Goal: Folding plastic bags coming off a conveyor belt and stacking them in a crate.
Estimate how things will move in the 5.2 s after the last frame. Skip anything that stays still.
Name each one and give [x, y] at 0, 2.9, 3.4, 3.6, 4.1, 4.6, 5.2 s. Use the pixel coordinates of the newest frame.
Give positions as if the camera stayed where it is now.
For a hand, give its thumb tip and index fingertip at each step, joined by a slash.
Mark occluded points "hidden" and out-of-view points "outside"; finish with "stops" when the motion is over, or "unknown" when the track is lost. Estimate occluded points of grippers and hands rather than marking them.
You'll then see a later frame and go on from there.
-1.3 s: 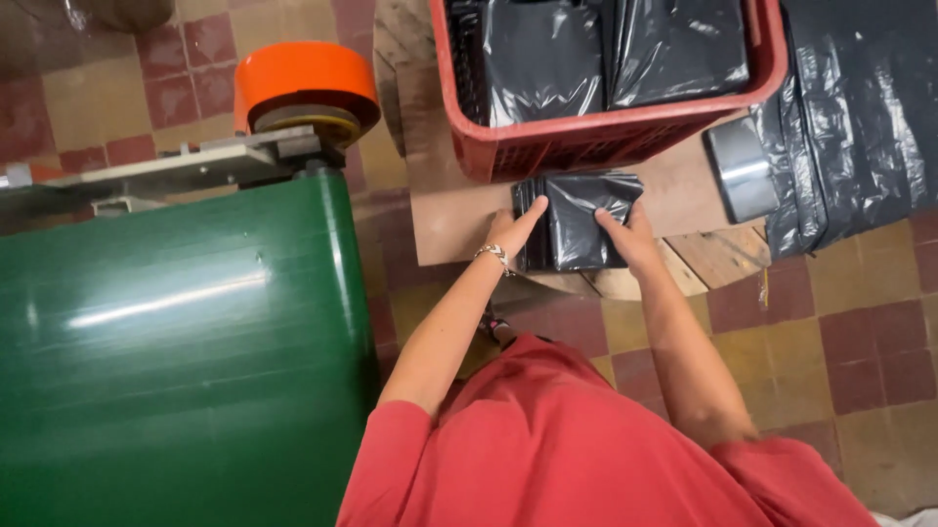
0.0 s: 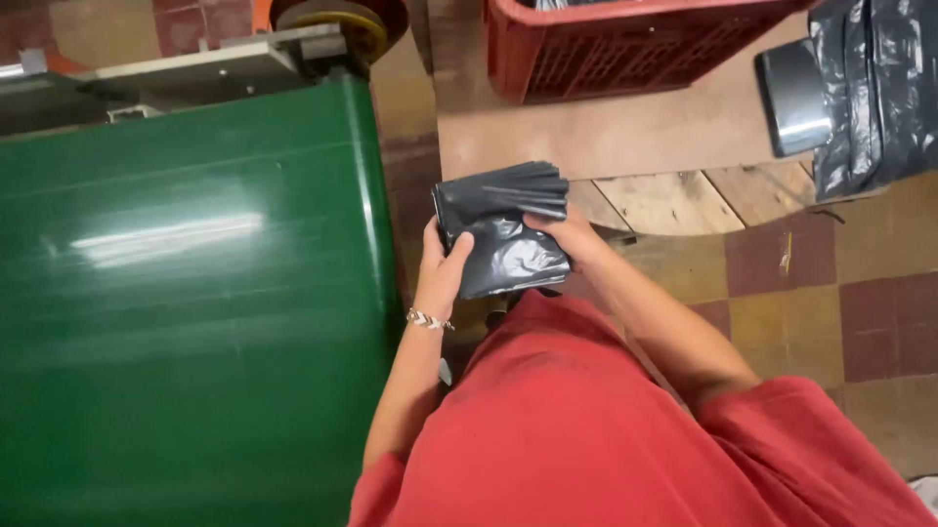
stack of folded black plastic bags: [503, 230] outside outside outside hidden hidden hidden
black plastic bag: hidden hidden [213, 292] [213, 292] [213, 292] [229, 298] [240, 349]
right hand: [510, 217]/[523, 199] outside outside unknown

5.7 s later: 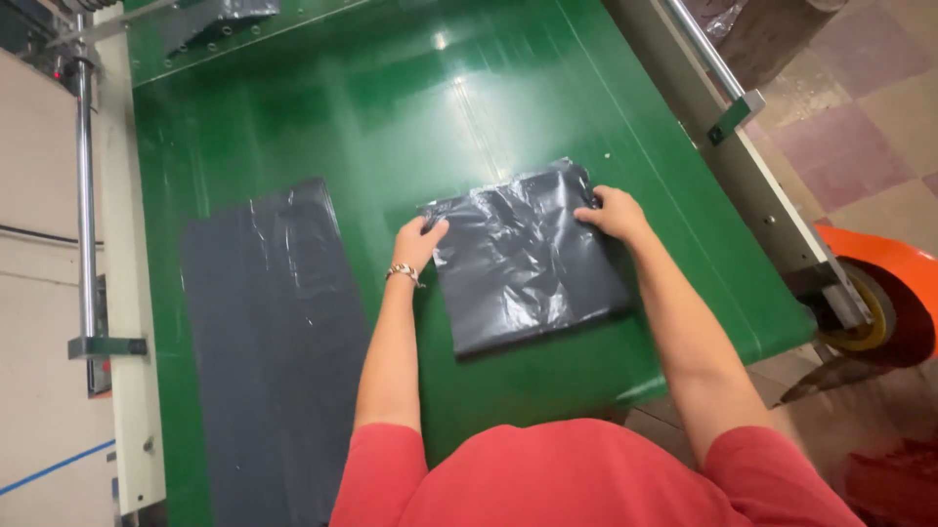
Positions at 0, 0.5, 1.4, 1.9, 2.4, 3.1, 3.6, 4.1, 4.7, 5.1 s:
black plastic bag: [528, 261] [527, 266] [524, 293] [531, 295] [525, 295] [562, 307] [578, 307] [569, 313] stops
left hand: [449, 224]/[437, 231] [438, 226]/[423, 223] [425, 277]/[461, 274] [520, 302]/[502, 270] [510, 357]/[485, 304] [501, 278]/[520, 304] [529, 310]/[512, 297] [418, 496]/[367, 465] [373, 476]/[363, 468] [246, 526]/[251, 512]
right hand: [574, 216]/[589, 199] [554, 193]/[558, 157] [605, 298]/[597, 295] [538, 304]/[534, 271] [544, 286]/[564, 242] [579, 352]/[571, 356] [616, 348]/[620, 334] [421, 467]/[397, 450] [383, 467]/[315, 468] [313, 488]/[306, 484]

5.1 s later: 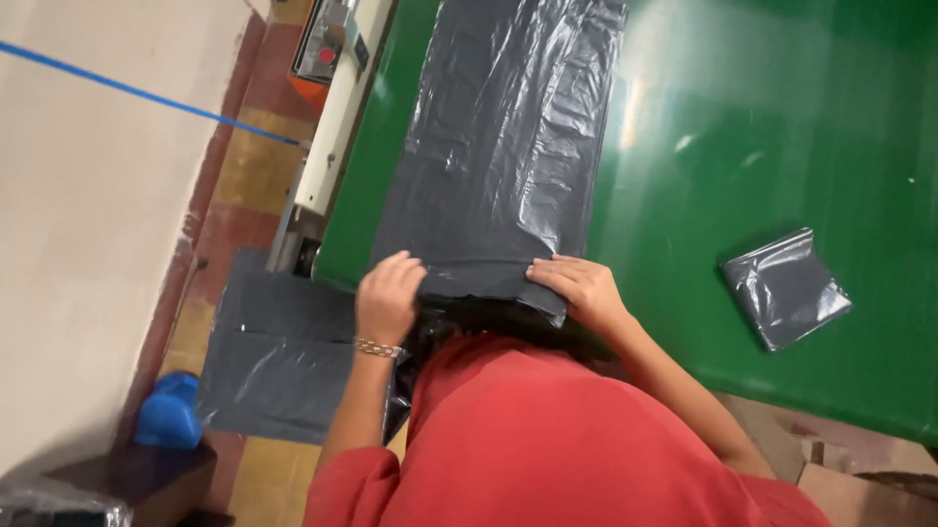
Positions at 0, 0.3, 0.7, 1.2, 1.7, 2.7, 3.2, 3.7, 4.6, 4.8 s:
black plastic bag: [506, 154] [502, 153] [525, 162] [530, 143] [529, 124] [525, 137] [517, 155] [519, 161] [560, 199] [558, 201]
left hand: [414, 278]/[424, 270] [380, 289]/[401, 273] [436, 160]/[436, 149] [470, 30]/[460, 30] [431, 160]/[425, 158] [542, 134]/[538, 121] [435, 80]/[476, 94] [452, 196]/[456, 168] [550, 177]/[530, 181] [553, 178]/[532, 164]
right hand: [543, 284]/[529, 277] [543, 309]/[542, 283] [624, 217]/[625, 224] [628, 84]/[633, 82] [605, 197]/[629, 173] [589, 78]/[606, 65] [592, 155]/[589, 137] [587, 206]/[577, 194] [582, 217]/[575, 214] [580, 220]/[573, 217]

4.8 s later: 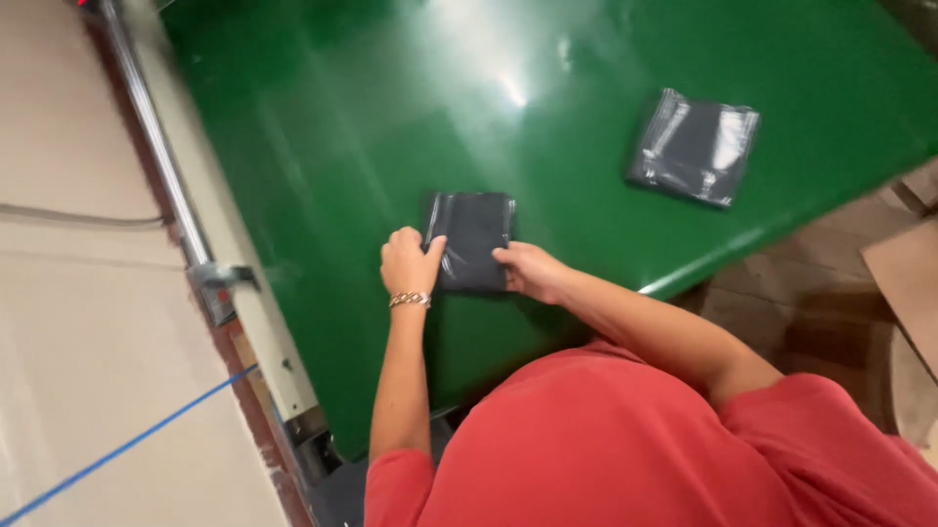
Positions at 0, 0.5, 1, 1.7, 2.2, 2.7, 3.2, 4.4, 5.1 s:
black plastic bag: [695, 148] [695, 148] [679, 144] [823, 187] outside outside hidden hidden hidden
black plastic bag: [471, 242] [678, 166] [697, 145] [891, 183] outside outside hidden hidden hidden
black plastic bag: hidden hidden hidden hidden hidden outside outside [782, 5] [676, 89]
left hand: [443, 241]/[419, 246] [632, 160]/[606, 164] [672, 125]/[652, 132] [895, 174]/[903, 155] [885, 225]/[895, 206] [873, 238]/[876, 236] [764, 262]/[737, 232] [663, 233]/[663, 216] [546, 66]/[532, 65]
right hand: [490, 251]/[485, 251] [725, 164]/[763, 138] [732, 143]/[766, 108] [906, 183]/[905, 130] outside outside outside [846, 109]/[839, 80] [705, 22]/[713, 10]

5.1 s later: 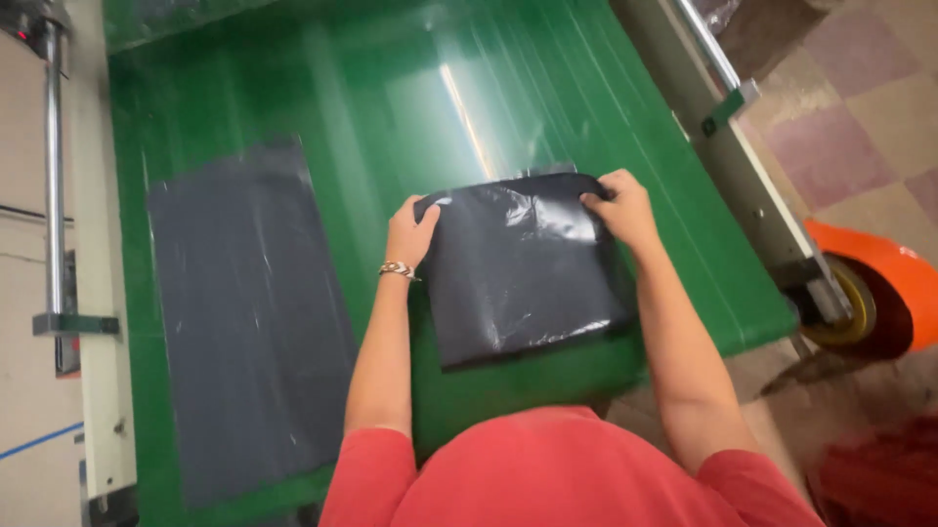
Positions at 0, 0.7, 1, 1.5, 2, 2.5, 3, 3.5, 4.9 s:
black plastic bag: [523, 268] [517, 251] [514, 267] [525, 305] [530, 323] [542, 352] [551, 317] [541, 314] [512, 328]
black plastic bag: [252, 322] [252, 322] [252, 322] [252, 322] [252, 322] [252, 322] [252, 322] [252, 322] [194, 342]
left hand: [437, 205]/[430, 199] [517, 249]/[503, 237] [418, 247]/[468, 246] [428, 290]/[428, 277] [478, 368]/[474, 352] [528, 332]/[538, 339] [510, 295]/[491, 310] [498, 313]/[486, 308] [254, 461]/[252, 441]
right hand: [584, 198]/[592, 190] [553, 196]/[558, 181] [567, 225]/[566, 222] [603, 317]/[594, 314] [583, 345]/[568, 323] [533, 397]/[515, 388] [593, 335]/[591, 323] [493, 349]/[495, 296] [271, 423]/[274, 428]

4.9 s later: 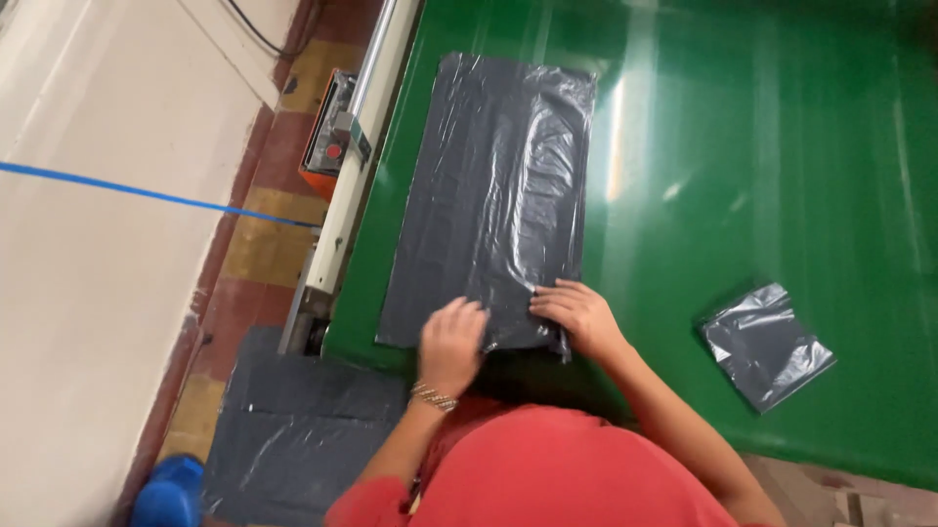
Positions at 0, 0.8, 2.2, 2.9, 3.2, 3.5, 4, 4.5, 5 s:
black plastic bag: [491, 205] [522, 254] [508, 274] [500, 274] [498, 276] [536, 317] [553, 307] [662, 358] [724, 339]
left hand: [475, 332]/[484, 314] [455, 187]/[453, 178] [410, 186]/[457, 200] [433, 275]/[431, 255] [434, 289]/[428, 293] [531, 358]/[527, 356] [549, 290]/[528, 280] [682, 339]/[669, 328] [771, 319]/[756, 312]
right hand: [544, 309]/[531, 314] [606, 251]/[610, 244] [584, 278]/[575, 276] [540, 331]/[535, 324] [501, 343]/[501, 301] [507, 372]/[512, 362] [584, 325]/[576, 324] [728, 382]/[748, 374] [812, 372]/[854, 368]

